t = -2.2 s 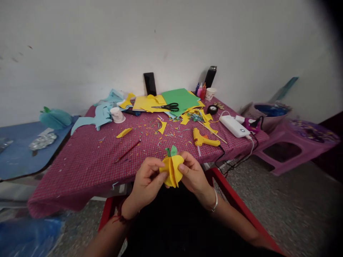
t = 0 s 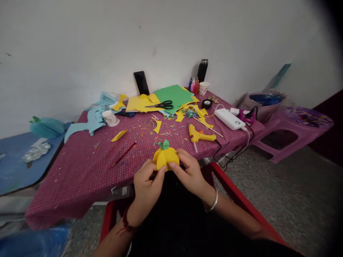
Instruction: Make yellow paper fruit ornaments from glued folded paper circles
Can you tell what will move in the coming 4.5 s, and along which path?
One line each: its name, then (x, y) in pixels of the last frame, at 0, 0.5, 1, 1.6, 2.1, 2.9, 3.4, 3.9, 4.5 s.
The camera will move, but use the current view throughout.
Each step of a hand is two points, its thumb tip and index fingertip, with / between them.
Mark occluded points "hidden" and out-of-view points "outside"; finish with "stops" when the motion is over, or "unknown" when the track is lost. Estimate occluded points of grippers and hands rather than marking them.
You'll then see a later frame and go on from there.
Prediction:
yellow paper fruit ornament with green stem: (166, 157) (164, 158) (163, 158) (160, 163) (161, 161) (156, 152) (148, 157) (153, 162) (152, 156)
left hand: (163, 168)/(163, 176) (157, 160)/(159, 172) (136, 157)/(142, 155) (148, 162)/(150, 159) (144, 154)/(146, 147) (148, 160)/(150, 161) (143, 159)/(140, 159) (150, 163)/(146, 164) (131, 163)/(131, 156)
right hand: (171, 162)/(175, 168) (171, 157)/(175, 168) (169, 156)/(170, 162) (165, 165)/(173, 171) (167, 153)/(169, 159) (165, 148)/(165, 157) (169, 156)/(171, 155) (162, 159)/(167, 158) (165, 157)/(168, 160)

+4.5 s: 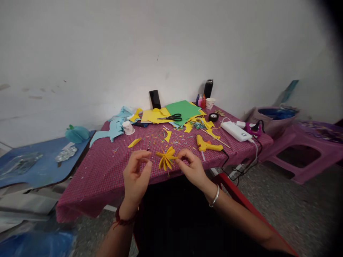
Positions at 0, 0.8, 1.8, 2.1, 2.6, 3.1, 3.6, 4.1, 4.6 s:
yellow paper fruit ornament with green stem: (166, 158) (173, 157) (171, 161) (170, 163) (173, 168) (173, 170) (180, 170) (182, 170) (185, 172)
left hand: (150, 161)/(150, 155) (158, 161)/(159, 155) (165, 166)/(169, 166) (165, 169)/(170, 167) (166, 171)/(170, 168) (167, 174)/(173, 174) (177, 188)/(178, 180) (175, 179)/(177, 178) (176, 181)/(180, 178)
right hand: (177, 159)/(179, 162) (179, 159)/(182, 160) (179, 162)/(181, 164) (180, 165)/(180, 168) (181, 167)/(177, 166) (178, 171)/(175, 172) (184, 166)/(182, 167) (185, 165)/(184, 165) (186, 166)/(186, 165)

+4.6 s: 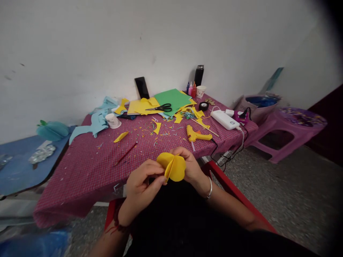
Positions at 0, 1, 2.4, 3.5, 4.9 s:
yellow paper fruit ornament with green stem: (172, 166) (170, 167) (170, 192) (173, 172) (166, 179)
left hand: (163, 176)/(166, 174) (160, 170)/(159, 169) (165, 191)/(172, 197) (170, 176)/(170, 175) (165, 173)/(165, 184)
right hand: (173, 161)/(174, 158) (175, 162)/(172, 164) (173, 189)/(175, 196) (168, 159)/(172, 161) (166, 178)/(171, 178)

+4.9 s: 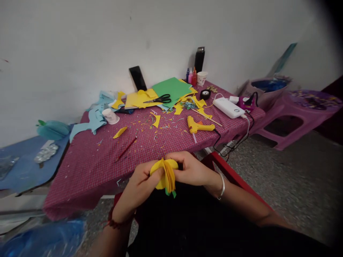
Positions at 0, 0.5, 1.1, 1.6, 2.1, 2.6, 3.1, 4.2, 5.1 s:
yellow paper fruit ornament with green stem: (165, 174) (142, 158) (155, 163) (158, 153) (164, 151) (162, 153) (144, 147) (123, 145) (87, 146)
left hand: (164, 168)/(165, 179) (140, 163)/(139, 155) (149, 162)/(151, 170) (133, 154)/(139, 150) (140, 155)/(143, 151) (154, 162)/(159, 161) (133, 151)/(133, 156) (117, 156)/(119, 155) (86, 152)/(86, 155)
right hand: (165, 173)/(171, 172) (162, 154)/(159, 161) (163, 161)/(166, 162) (166, 151)/(169, 154) (164, 143)/(168, 145) (156, 145)/(161, 148) (156, 140)/(154, 140) (137, 146)/(128, 145) (133, 135)/(130, 136)

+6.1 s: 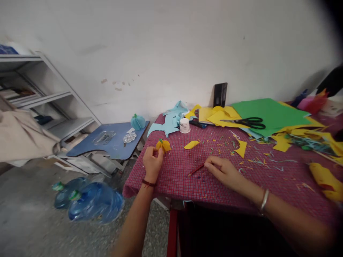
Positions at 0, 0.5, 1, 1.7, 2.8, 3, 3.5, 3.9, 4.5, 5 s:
yellow paper fruit ornament with green stem: (163, 146) (162, 145) (163, 144) (164, 142) (163, 141) (163, 141) (163, 141) (163, 141) (164, 136) (185, 141)
right hand: (205, 163)/(208, 171) (196, 148)/(199, 154) (177, 141)/(175, 142) (172, 140)/(169, 138) (171, 142)/(169, 143) (169, 145)/(168, 146) (168, 144)/(168, 145) (169, 144)/(169, 145) (168, 141)/(167, 142) (192, 144)/(191, 152)

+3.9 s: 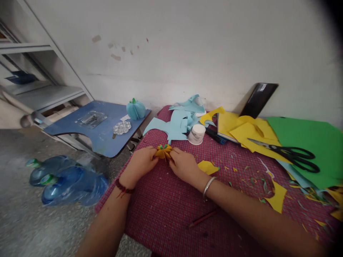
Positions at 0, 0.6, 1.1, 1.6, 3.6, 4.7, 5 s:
yellow paper fruit ornament with green stem: (163, 152) (166, 148) (212, 207) hidden hidden hidden hidden
left hand: (157, 157)/(157, 160) (163, 154)/(161, 158) (211, 231)/(219, 249) unknown
right hand: (171, 158)/(170, 159) (170, 158)/(168, 157) (230, 230)/(220, 237) unknown

